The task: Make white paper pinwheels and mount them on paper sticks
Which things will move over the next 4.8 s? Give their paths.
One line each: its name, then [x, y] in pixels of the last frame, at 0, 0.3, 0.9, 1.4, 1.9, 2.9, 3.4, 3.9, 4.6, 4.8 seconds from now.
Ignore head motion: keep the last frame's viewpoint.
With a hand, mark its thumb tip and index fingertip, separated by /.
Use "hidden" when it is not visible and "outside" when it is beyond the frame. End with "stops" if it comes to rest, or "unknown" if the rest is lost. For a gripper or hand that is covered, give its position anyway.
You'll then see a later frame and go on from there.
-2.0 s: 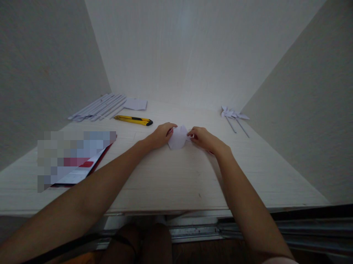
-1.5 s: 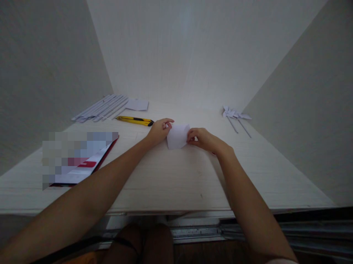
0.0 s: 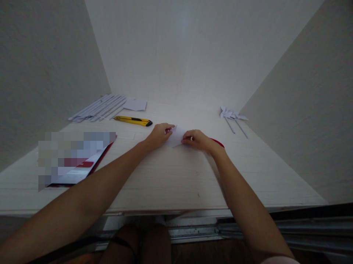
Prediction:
left hand: [172, 132]/[175, 128] [173, 131]/[176, 128] [172, 132]/[175, 132] [174, 135]/[175, 137] [173, 135]/[175, 137] [166, 131]/[172, 130] [162, 117]/[162, 118] [167, 133]/[166, 133] [171, 138]/[169, 142] [172, 144]/[172, 146]
right hand: [183, 142]/[182, 144] [180, 142]/[182, 144] [180, 144]/[177, 144] [180, 145]/[179, 145] [180, 144]/[177, 144] [179, 140]/[175, 140] [181, 134]/[178, 133] [181, 135]/[177, 131] [182, 137]/[178, 140] [182, 136]/[180, 134]

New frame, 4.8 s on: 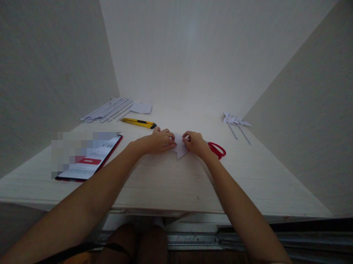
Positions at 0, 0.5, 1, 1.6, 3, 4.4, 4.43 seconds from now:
right hand: [184, 139]/[182, 138] [185, 138]/[178, 135] [180, 138]/[174, 138] [179, 141]/[175, 142] [178, 143]/[175, 141] stops

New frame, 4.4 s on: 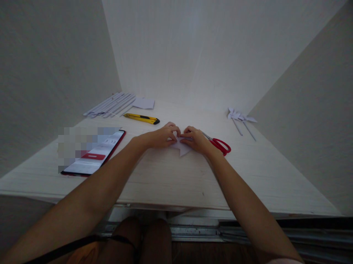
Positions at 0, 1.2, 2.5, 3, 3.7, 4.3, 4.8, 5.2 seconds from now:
right hand: [181, 141]/[178, 138] [202, 142]/[197, 134] [199, 147]/[203, 153] [187, 157]/[183, 148] [184, 143]/[184, 145] [183, 142]/[184, 143] stops

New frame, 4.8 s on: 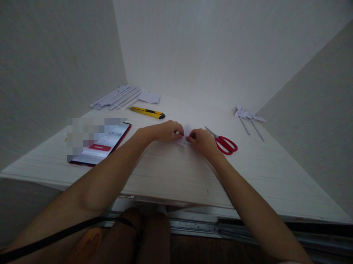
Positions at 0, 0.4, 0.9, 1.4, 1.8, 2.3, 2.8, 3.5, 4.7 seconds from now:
left hand: [180, 136]/[184, 137] [181, 138]/[183, 141] [181, 138]/[184, 142] [182, 139]/[183, 142] [181, 139]/[182, 143] [181, 139]/[181, 144] [180, 138]/[181, 144] [168, 136]/[170, 135] [175, 136]/[179, 136]
right hand: [188, 138]/[190, 139] [189, 136]/[189, 138] [191, 131]/[188, 128] [188, 134]/[185, 135] [189, 135]/[186, 135] [189, 136]/[184, 137] [194, 135]/[184, 137] [196, 135]/[185, 138] [198, 136]/[186, 139]

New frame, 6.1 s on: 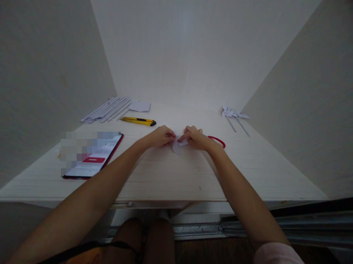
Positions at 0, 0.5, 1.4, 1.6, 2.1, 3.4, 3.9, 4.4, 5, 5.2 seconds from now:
white pinwheel paper: [178, 143] [177, 144] [180, 141] [180, 140] [180, 132] [166, 116] [168, 119] [172, 120] stops
left hand: [175, 140]/[175, 144] [173, 142]/[174, 142] [179, 142]/[175, 140] [178, 141]/[176, 140] [180, 131]/[178, 127] [164, 116]/[160, 113] [167, 117]/[163, 113] [171, 119]/[168, 114] [173, 120]/[170, 115] [167, 115]/[168, 119]
right hand: [190, 139]/[179, 143] [190, 139]/[178, 142] [188, 146]/[180, 142] [189, 146]/[179, 139] [192, 137]/[179, 129] [180, 112]/[180, 109] [172, 117]/[170, 118] [172, 117]/[173, 117] stops

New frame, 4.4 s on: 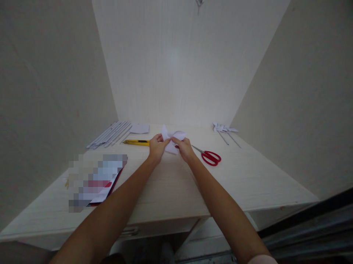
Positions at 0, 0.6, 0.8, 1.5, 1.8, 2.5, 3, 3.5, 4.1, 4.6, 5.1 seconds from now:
right hand: [172, 138]/[172, 138] [173, 139]/[174, 138] [174, 139]/[174, 137] [174, 139]/[173, 137] [173, 139]/[174, 137] [173, 139]/[173, 138] [173, 138]/[173, 138] [176, 136]/[174, 136] [180, 138]/[178, 135] [179, 135]/[179, 132] [178, 134]/[179, 134]

